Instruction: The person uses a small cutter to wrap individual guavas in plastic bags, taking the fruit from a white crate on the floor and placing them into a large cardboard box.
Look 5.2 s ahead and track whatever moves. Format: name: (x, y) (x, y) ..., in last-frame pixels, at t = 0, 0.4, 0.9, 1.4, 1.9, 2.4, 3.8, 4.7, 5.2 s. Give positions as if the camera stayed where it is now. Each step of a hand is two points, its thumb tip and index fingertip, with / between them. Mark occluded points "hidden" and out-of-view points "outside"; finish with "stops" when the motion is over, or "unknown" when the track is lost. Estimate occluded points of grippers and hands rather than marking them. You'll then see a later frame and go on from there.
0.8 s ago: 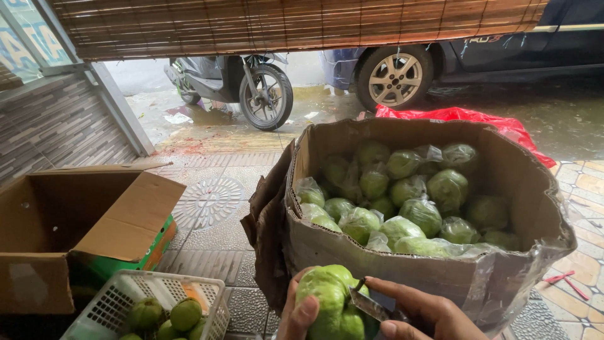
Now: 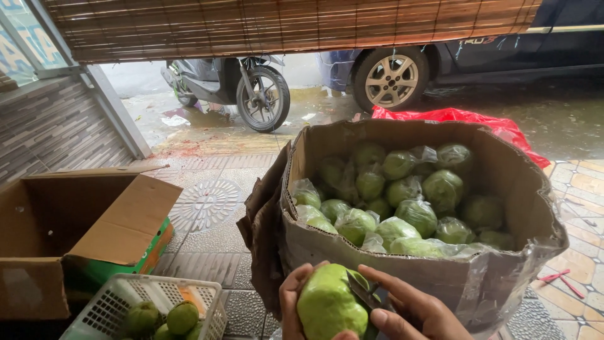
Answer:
green guava: (333, 303) (341, 316) (334, 312) (322, 302) (341, 306) (344, 309) (361, 327) (369, 318) (356, 320)
small black cutter knife: (370, 299) (371, 317) (372, 315) (373, 305) (373, 303) (373, 305) (402, 335) (422, 274) (407, 282)
left hand: (351, 331)/(311, 268) (297, 298)/(339, 280) (339, 332)/(324, 274) (335, 325)/(309, 264) (348, 328)/(329, 269) (313, 311)/(335, 280) (360, 333)/(366, 304) (351, 330)/(353, 308) (332, 337)/(340, 308)
right hand: (376, 314)/(357, 270) (377, 332)/(354, 286) (379, 327)/(358, 278) (385, 317)/(366, 264) (386, 317)/(369, 261) (380, 320)/(378, 298) outside/(384, 322) (430, 272)/(413, 270) (416, 280)/(389, 277)

